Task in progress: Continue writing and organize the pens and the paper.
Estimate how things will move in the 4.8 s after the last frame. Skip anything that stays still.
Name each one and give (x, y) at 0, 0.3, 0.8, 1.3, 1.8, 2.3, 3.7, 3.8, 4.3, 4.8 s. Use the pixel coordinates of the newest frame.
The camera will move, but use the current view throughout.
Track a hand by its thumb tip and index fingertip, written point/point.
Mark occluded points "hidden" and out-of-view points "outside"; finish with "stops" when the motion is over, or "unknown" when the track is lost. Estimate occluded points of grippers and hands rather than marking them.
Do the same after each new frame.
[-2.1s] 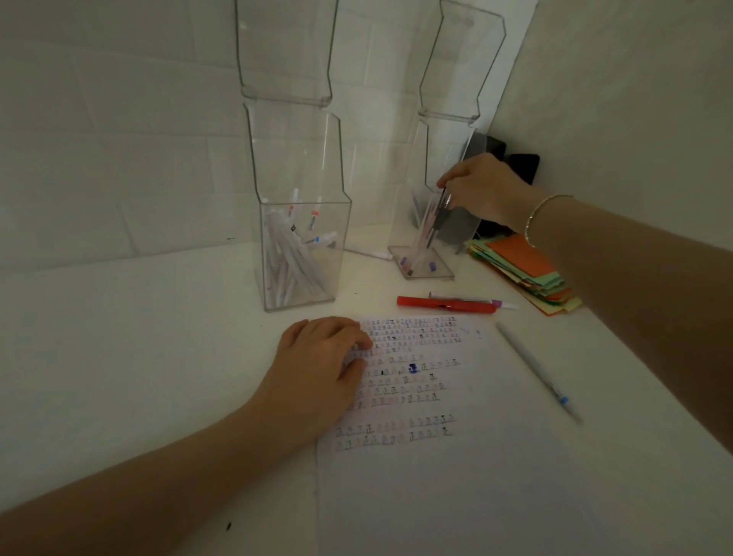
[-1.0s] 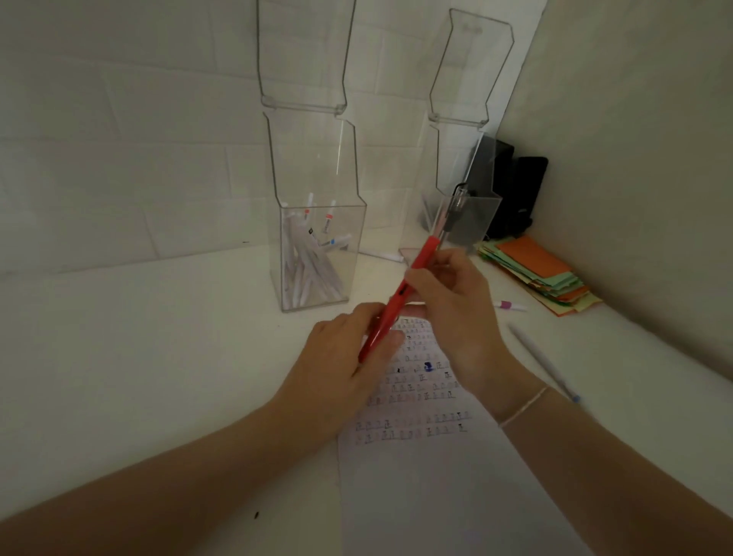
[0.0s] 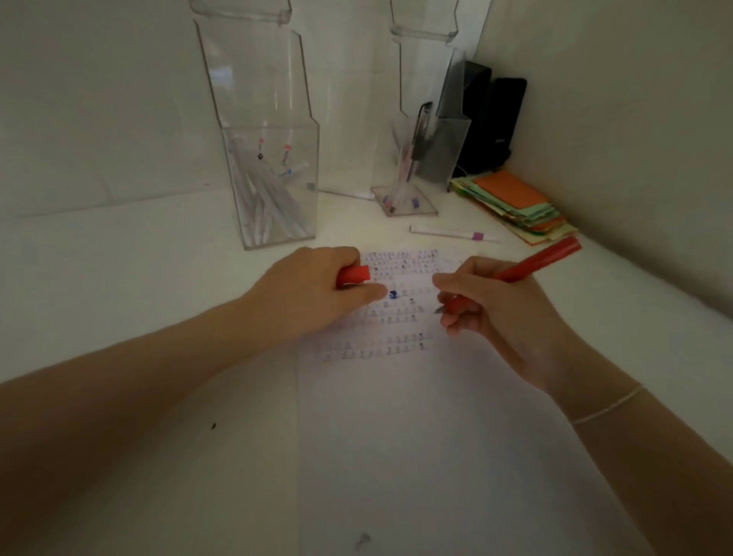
red fountain pen: (511, 274) (504, 293) (499, 296) (502, 296) (501, 292) (502, 301) (567, 277) (697, 308) outside outside
left hand: (386, 280)/(342, 287) (414, 301)/(367, 304) (409, 302)/(366, 306) (409, 303)/(365, 308) (410, 298)/(376, 301) (407, 295)/(398, 306) (538, 293)/(532, 254) (651, 330)/(646, 272) outside outside
right hand: (430, 284)/(450, 292) (444, 297)/(458, 319) (445, 304)/(453, 324) (450, 305)/(456, 323) (451, 301)/(461, 320) (466, 266)/(459, 285) (576, 246)/(558, 276) (719, 253)/(696, 304) outside outside

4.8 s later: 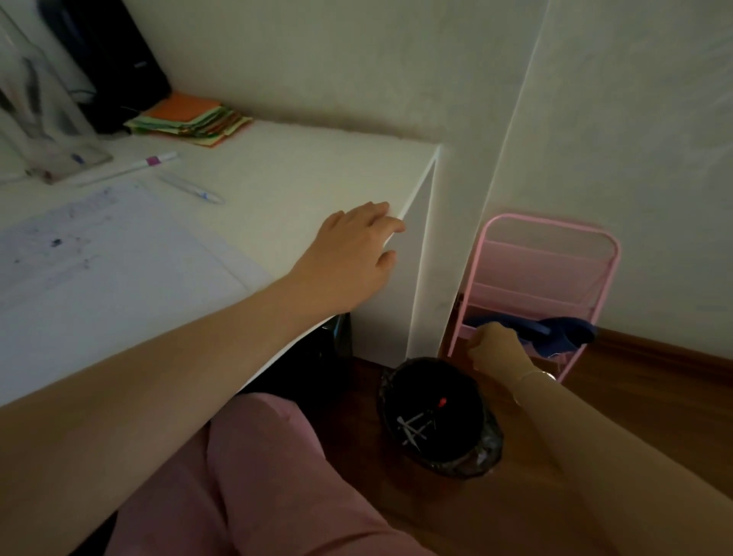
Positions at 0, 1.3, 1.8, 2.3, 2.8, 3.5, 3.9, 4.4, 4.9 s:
white click pen with light blue label: (190, 188) (76, 155) (92, 175) (73, 173) (52, 172) (122, 161) (179, 165) (193, 175) (189, 173)
left hand: (390, 242)/(401, 215) outside outside outside outside/(25, 200) (6, 238)/(24, 210) (74, 283)/(84, 223) stops
right hand: (479, 351)/(476, 358) outside outside outside/(6, 181) outside outside/(9, 146) (47, 195)/(72, 214) (96, 219)/(123, 231) (94, 226)/(116, 238)

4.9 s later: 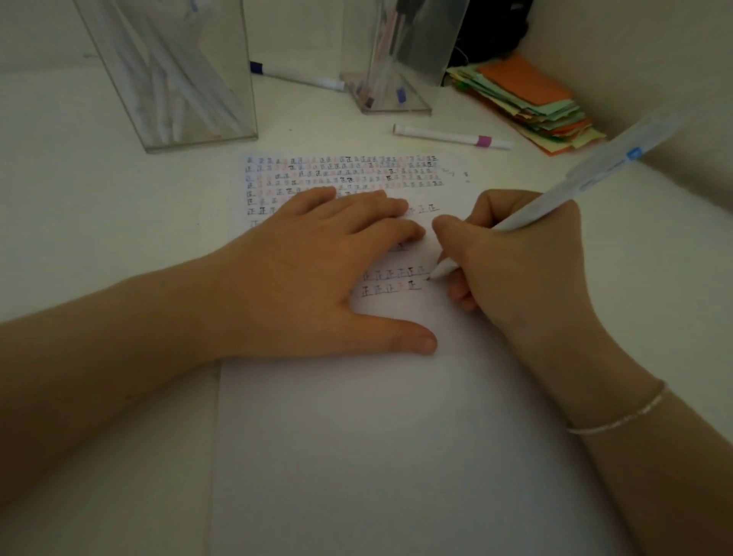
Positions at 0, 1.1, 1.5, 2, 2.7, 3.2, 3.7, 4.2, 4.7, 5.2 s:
white click pen with light blue label: (555, 197) (569, 210) (523, 183) (502, 159) hidden outside hidden hidden hidden hidden
white marker with dark blue band: (297, 77) (297, 77) (297, 77) (297, 77) (297, 77) (297, 77) (297, 77) (316, 61) (348, 35) outside
left hand: (439, 340)/(433, 217) (441, 303)/(439, 232) (423, 254)/(424, 254) (418, 248)/(423, 239) (280, 103)/(311, 88) (281, 153)/(297, 156) (279, 156)/(297, 158) (273, 154)/(294, 157) (263, 115)/(271, 77) (336, 62)/(352, 61)
right hand: (439, 223)/(453, 253) (435, 190)/(459, 238) (528, 111)/(574, 85) (478, 137)/(601, 29) unknown

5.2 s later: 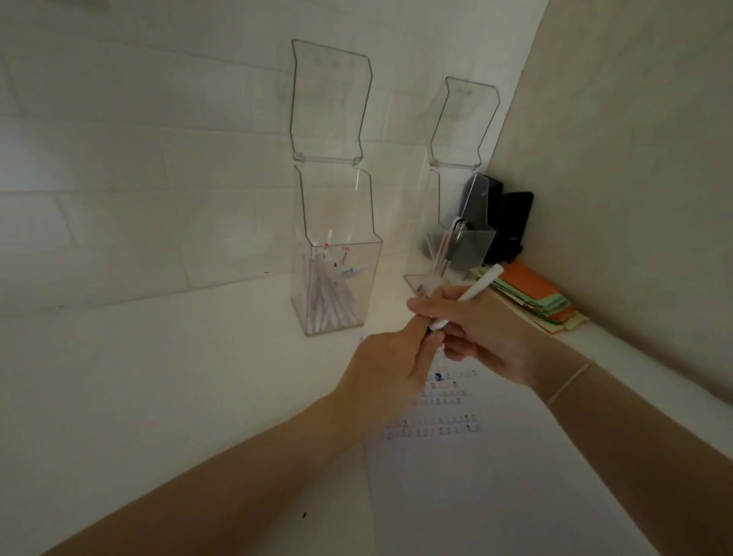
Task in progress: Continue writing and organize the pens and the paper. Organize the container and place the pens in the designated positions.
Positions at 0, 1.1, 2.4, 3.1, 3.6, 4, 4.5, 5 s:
white marker with dark blue band: (464, 298) (542, 385) (537, 385) (525, 389) (500, 402) (472, 395) (481, 389) outside
left hand: (441, 329)/(438, 312) (455, 394)/(429, 378) (457, 398)/(429, 381) (456, 383)/(465, 352) (452, 399)/(460, 407) (466, 379)/(432, 412) (464, 356)/(436, 397) outside
right hand: (409, 310)/(437, 324) (496, 377)/(504, 401) (497, 383)/(510, 407) (516, 359)/(510, 373) (495, 382)/(465, 388) (486, 367)/(485, 403) (477, 363)/(480, 379) outside

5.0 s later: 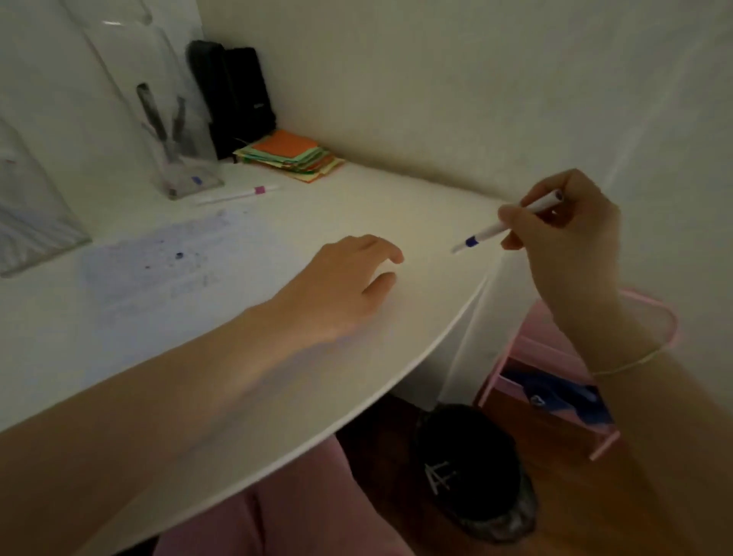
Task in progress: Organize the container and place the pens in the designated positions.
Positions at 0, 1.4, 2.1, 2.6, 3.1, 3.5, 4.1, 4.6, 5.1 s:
white marker with pink band: (236, 195) (247, 194) (219, 165) (225, 203) (233, 219) (239, 205) (272, 193) (269, 224) (293, 214)
left hand: (395, 269)/(405, 254) (237, 253)/(244, 252) (169, 243)/(162, 239) (155, 211)/(172, 226) (172, 218)/(191, 228) (157, 209)/(172, 228) (153, 217)/(148, 216) (179, 250)/(170, 254) (180, 255)/(169, 259)
right hand: (500, 203)/(524, 202) (279, 190)/(258, 174) (181, 148)/(185, 142) (163, 198)/(178, 203) (146, 194)/(169, 218) (152, 185)/(178, 215) (196, 162)/(205, 185) (191, 224)/(200, 238) (233, 237)/(242, 250)

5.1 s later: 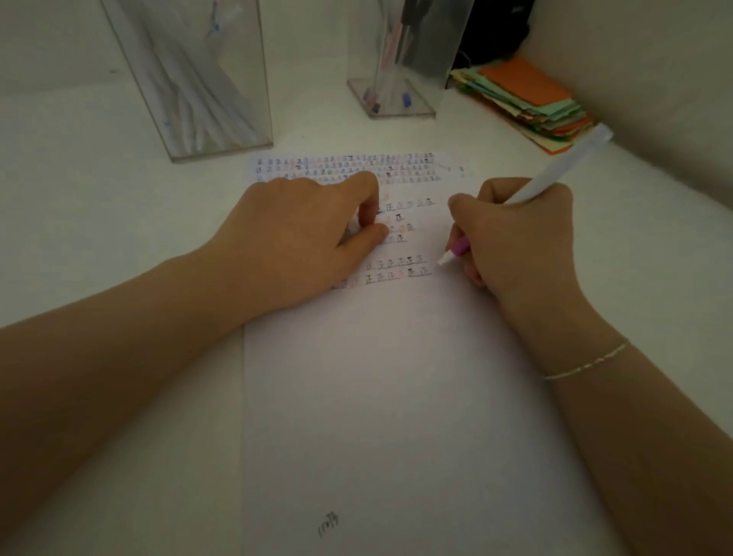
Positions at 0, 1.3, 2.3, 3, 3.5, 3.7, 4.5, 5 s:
white marker with pink band: (523, 196) (537, 199) (459, 204) (376, 205) (373, 207) (381, 211) outside outside
left hand: (388, 219)/(366, 215) (365, 176)/(398, 175) (404, 215)/(417, 198) (357, 106)/(362, 190) (355, 112)/(350, 196) (368, 135)/(358, 208) outside outside
right hand: (457, 211)/(459, 235) (453, 173)/(468, 215) (455, 153)/(443, 201) (360, 187)/(383, 208) (349, 191)/(358, 205) (355, 199)/(366, 211) unknown

